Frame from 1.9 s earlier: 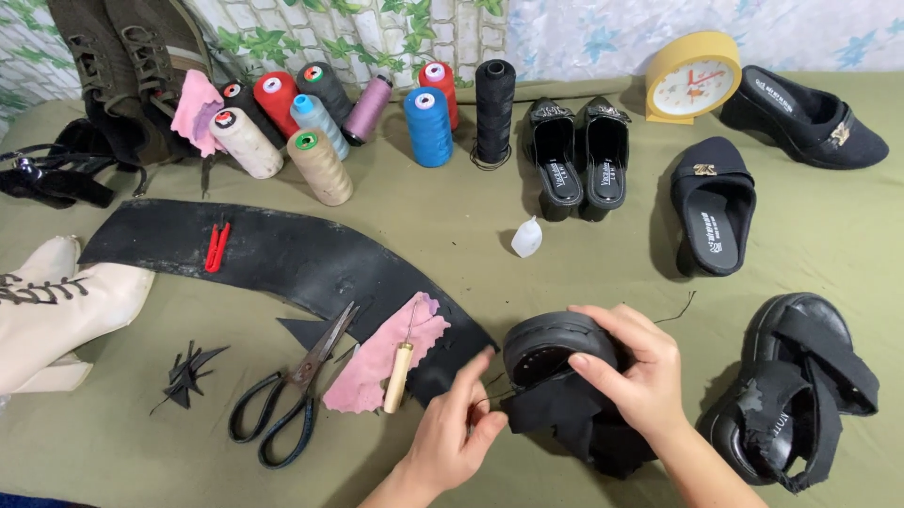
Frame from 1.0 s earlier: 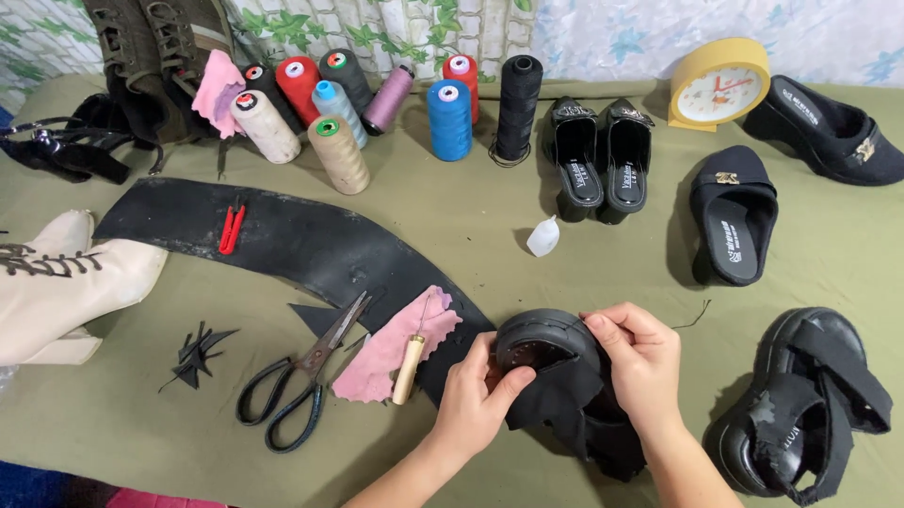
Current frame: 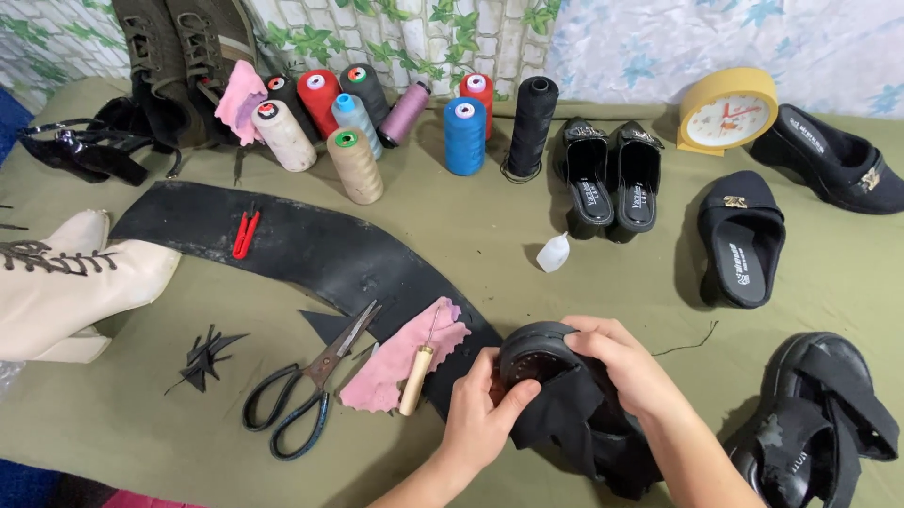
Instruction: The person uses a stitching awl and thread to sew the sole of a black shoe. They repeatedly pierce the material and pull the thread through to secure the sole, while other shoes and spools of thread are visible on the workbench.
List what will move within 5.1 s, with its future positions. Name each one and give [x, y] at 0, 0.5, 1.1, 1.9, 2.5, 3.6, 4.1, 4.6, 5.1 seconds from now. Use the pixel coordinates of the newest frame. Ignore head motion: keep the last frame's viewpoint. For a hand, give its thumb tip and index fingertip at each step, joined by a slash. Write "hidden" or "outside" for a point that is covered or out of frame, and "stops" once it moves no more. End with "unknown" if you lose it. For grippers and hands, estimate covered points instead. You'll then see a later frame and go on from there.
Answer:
black cross-strap platform sandal: [578, 406] [577, 401] [570, 397] [574, 406] [572, 403] [563, 393] [566, 395] [568, 395] [573, 397]
length of black thread: [688, 344] [688, 344] [688, 344] [688, 344] [675, 340] [465, 415] [466, 422] [470, 422] [539, 302]
left hand: [536, 380]/[516, 371] [533, 373]/[518, 377] [520, 380]/[510, 385] [516, 379]/[516, 374] [505, 396]/[493, 352] [414, 459]/[441, 451] [414, 466]/[440, 463] [415, 462]/[443, 465] [396, 270]/[410, 253]
right hand: [569, 336]/[555, 329] [561, 318]/[535, 326] [545, 311]/[538, 327] [563, 319]/[547, 322] [553, 325]/[552, 341] [538, 313]/[574, 327] [541, 314]/[571, 327] [542, 314]/[573, 328] [596, 288]/[598, 276]

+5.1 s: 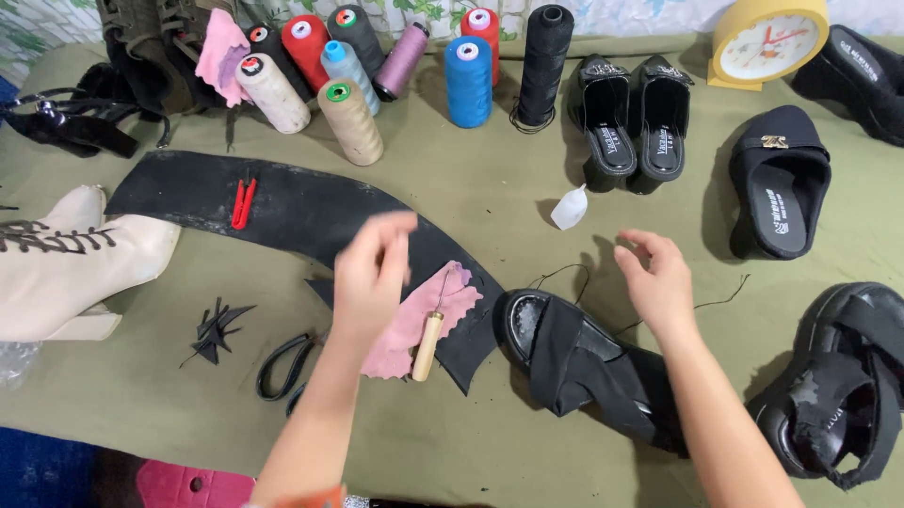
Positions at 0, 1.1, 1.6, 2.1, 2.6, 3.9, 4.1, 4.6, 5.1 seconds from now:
black cross-strap platform sandal: [593, 367] [589, 368] [587, 366] [598, 383] [607, 405] [759, 460] [709, 435] [651, 373] [618, 343]
wooden-handled stitching awl: [429, 340] [425, 331] [432, 330] [503, 333] [540, 369] [515, 344] stops
length of black thread: [558, 271] [495, 270] stops
left hand: [399, 242]/[414, 223] [429, 342]/[422, 297] [433, 332]/[424, 290] [505, 327]/[513, 303] [545, 368]/[559, 337] [517, 343]/[531, 320] [521, 342]/[536, 317] [520, 336]/[536, 311] [511, 335]/[530, 309]
right hand: [618, 251]/[619, 239] [603, 321]/[598, 323] [605, 320]/[599, 322] [598, 356]/[597, 328] [624, 431]/[669, 409] [830, 450]/[857, 424] [770, 413]/[797, 398] [673, 344]/[695, 319] [631, 315]/[648, 286]

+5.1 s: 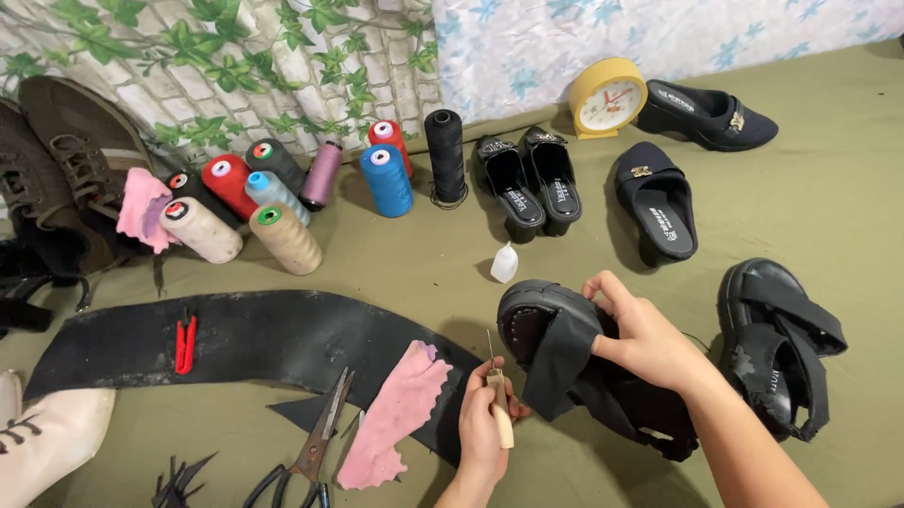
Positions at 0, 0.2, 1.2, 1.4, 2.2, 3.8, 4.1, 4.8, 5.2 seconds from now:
black cross-strap platform sandal: [586, 367] [592, 372] [634, 389] [713, 409] [887, 481] [899, 475] [900, 479] outside outside
wooden-handled stitching awl: [500, 399] [499, 398] [495, 399] [490, 404] [465, 382] [462, 382] [466, 384] [473, 385] [476, 386]
left hand: [493, 391]/[502, 361] [494, 388]/[502, 360] [492, 392]/[499, 362] [489, 389]/[492, 363] [462, 379]/[470, 361] [433, 371]/[431, 364] [461, 376]/[472, 360] [468, 380]/[477, 361] [473, 382]/[479, 361]
right hand: [587, 338]/[592, 310] [594, 344]/[598, 316] [639, 357]/[648, 330] [739, 366]/[739, 337] outside outside outside outside outside

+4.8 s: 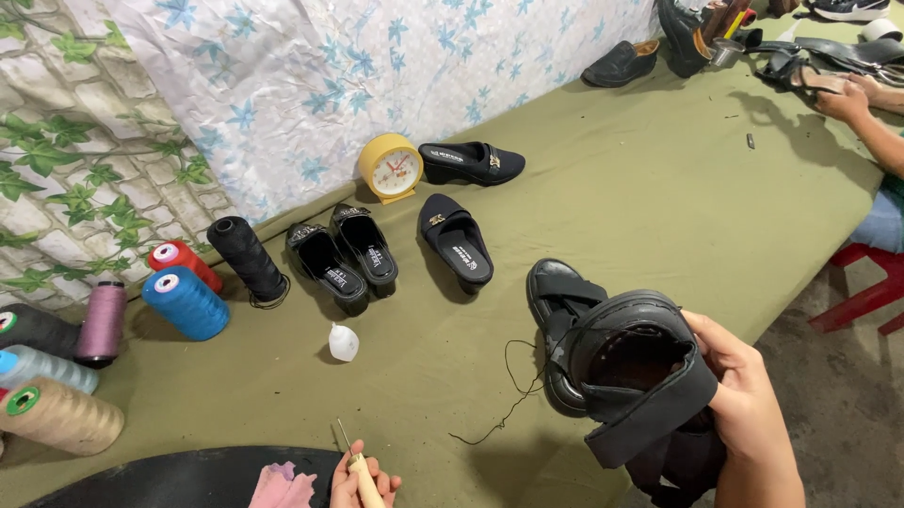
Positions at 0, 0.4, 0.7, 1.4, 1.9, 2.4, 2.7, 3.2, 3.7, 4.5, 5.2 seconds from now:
black cross-strap platform sandal: [651, 399] [646, 392] [598, 373] [573, 349] [557, 364] [493, 433] [454, 427] [432, 426] [439, 417] [440, 407] [427, 424]
wooden-handled stitching awl: [363, 474] [364, 475] [366, 477] [370, 480] [363, 492] outside outside [332, 493] outside outside outside
length of black thread: [516, 391] [516, 391] [516, 391] [516, 391] [516, 391] [455, 423] [419, 442] [361, 474] [357, 486] [381, 424] outside
left hand: [356, 472]/[361, 447] [360, 473]/[361, 447] [356, 472]/[361, 446] [362, 475]/[364, 442] [357, 462]/[361, 449] [415, 501]/[421, 493] outside [352, 478]/[354, 464] outside [393, 491]/outside outside
right hand: [672, 366]/[659, 314] [662, 357]/[645, 310] [614, 333]/[592, 288] [578, 301]/[553, 261] [556, 318]/[533, 276] [479, 385]/[459, 351] [451, 413]/[421, 377] [441, 410]/[412, 374] [434, 403]/[412, 366] [434, 389]/[418, 356] [402, 392]/[386, 371]

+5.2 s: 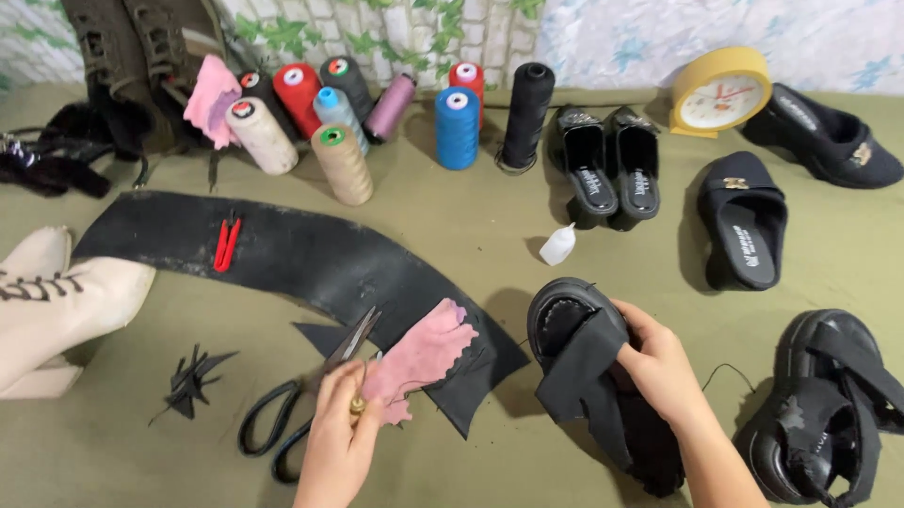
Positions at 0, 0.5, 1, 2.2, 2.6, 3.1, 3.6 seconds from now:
black cross-strap platform sandal: [605, 381] [581, 362] [577, 363] [576, 359] stops
wooden-handled stitching awl: [356, 406] [487, 367] [512, 388] [508, 366] [510, 359] stops
length of black thread: [417, 385] [398, 381] stops
left hand: [378, 397]/[379, 369] [496, 379]/[499, 350] [513, 400]/[518, 357] [511, 370]/[516, 354] [506, 362]/[517, 349] stops
right hand: [603, 336]/[592, 305] [574, 331]/[564, 300] [587, 315]/[550, 308] [534, 322]/[554, 297] [531, 317]/[559, 296] stops

